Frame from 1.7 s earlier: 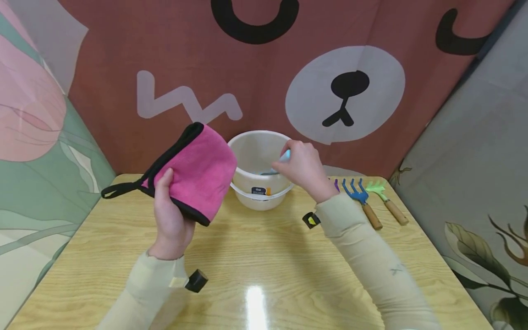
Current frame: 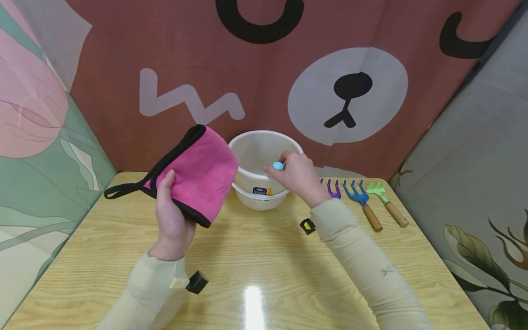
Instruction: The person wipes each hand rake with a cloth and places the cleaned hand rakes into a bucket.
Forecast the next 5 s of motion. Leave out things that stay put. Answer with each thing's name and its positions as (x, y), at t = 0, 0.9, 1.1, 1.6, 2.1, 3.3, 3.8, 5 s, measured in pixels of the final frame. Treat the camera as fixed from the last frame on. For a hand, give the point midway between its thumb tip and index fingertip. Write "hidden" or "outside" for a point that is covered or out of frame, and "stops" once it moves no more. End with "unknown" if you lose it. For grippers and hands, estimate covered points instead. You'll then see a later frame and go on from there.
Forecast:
purple hand rake with pink handle: (334, 192) (334, 192) (334, 192) (334, 192) (334, 192) (334, 192) (342, 203) (347, 190)
right hand: (274, 168) (307, 147) (317, 146) (329, 158) (334, 180) (334, 218) (337, 221) (343, 196)

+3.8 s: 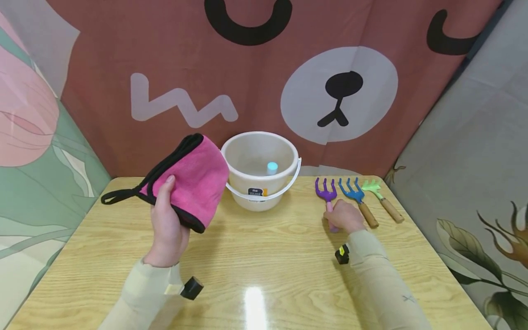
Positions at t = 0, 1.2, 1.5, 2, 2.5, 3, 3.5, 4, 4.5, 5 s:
pink cloth with black trim: (191, 182) (193, 181) (193, 181) (193, 181) (193, 181) (194, 180) (193, 180) (193, 179) (193, 178) (192, 169)
purple hand rake with pink handle: (329, 204) (334, 191) (333, 186) (333, 175) (333, 169) (330, 163) (318, 160) (307, 163) (292, 175) (268, 187)
left hand: (175, 171) (176, 171) (177, 171) (177, 171) (177, 171) (177, 171) (177, 171) (178, 171) (176, 169) (195, 168)
right hand: (332, 219) (338, 194) (339, 189) (339, 179) (338, 173) (335, 170) (324, 172) (312, 175) (295, 186) (274, 197)

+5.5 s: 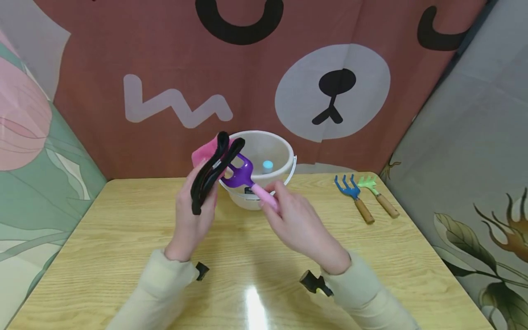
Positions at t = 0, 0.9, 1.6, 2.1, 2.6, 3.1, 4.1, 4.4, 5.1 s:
pink cloth with black trim: (214, 163) (222, 174) (231, 179) (220, 171) (224, 174) (227, 179) (222, 171) (218, 168) (219, 174)
purple hand rake with pink handle: (254, 187) (250, 191) (253, 196) (244, 194) (247, 195) stops
left hand: (220, 172) (237, 186) (245, 190) (226, 180) (233, 188) (237, 194) (224, 179) (214, 169) (231, 185)
right hand: (263, 198) (255, 202) (255, 201) (253, 206) (257, 206) stops

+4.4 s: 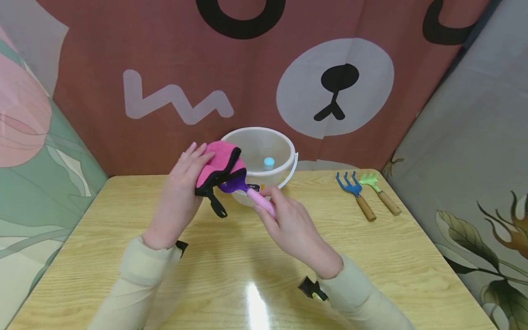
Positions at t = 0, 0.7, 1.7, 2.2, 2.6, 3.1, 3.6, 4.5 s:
pink cloth with black trim: (219, 165) (220, 172) (239, 184) (234, 172) (213, 168) (185, 162) (160, 156) (197, 172)
purple hand rake with pink handle: (249, 192) (250, 192) (264, 198) (252, 190) (252, 190) (252, 191) (254, 186) (240, 196)
left hand: (215, 166) (231, 182) (249, 192) (236, 181) (210, 168) (174, 154) (150, 152) (171, 155)

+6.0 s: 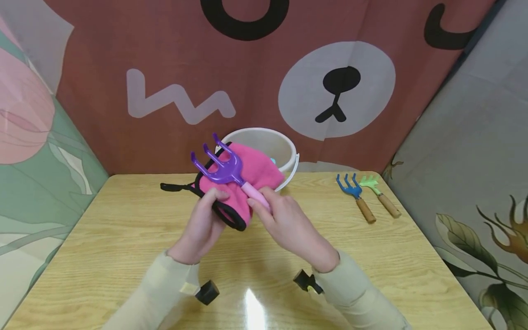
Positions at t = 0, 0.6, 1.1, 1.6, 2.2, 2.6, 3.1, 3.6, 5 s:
pink cloth with black trim: (238, 182) (222, 174) (211, 166) (198, 158) (204, 158) (221, 171) (200, 160) (188, 159) (218, 168)
purple hand rake with pink handle: (244, 185) (242, 189) (243, 192) (243, 194) (244, 188) (243, 185) (242, 192) (239, 200) (240, 186)
left hand: (235, 187) (213, 174) (204, 169) (194, 166) (203, 166) (216, 176) (195, 168) (183, 159) (203, 162)
right hand: (254, 206) (251, 210) (253, 214) (254, 217) (251, 210) (253, 208) (251, 216) (250, 223) (250, 209)

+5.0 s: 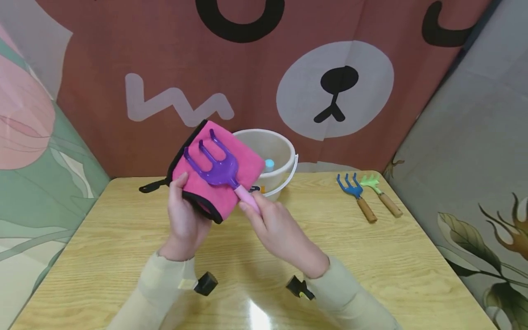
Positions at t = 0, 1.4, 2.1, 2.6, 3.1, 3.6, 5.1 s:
pink cloth with black trim: (214, 170) (185, 160) (189, 154) (212, 165) (199, 167) (188, 163) (180, 167)
purple hand rake with pink handle: (237, 187) (237, 198) (234, 194) (235, 185) (253, 165) (268, 151) (282, 149)
left hand: (200, 164) (171, 155) (180, 156) (204, 171) (189, 177) (175, 172) (166, 172)
right hand: (247, 210) (246, 221) (245, 216) (245, 204) (261, 187) (281, 168) (295, 154)

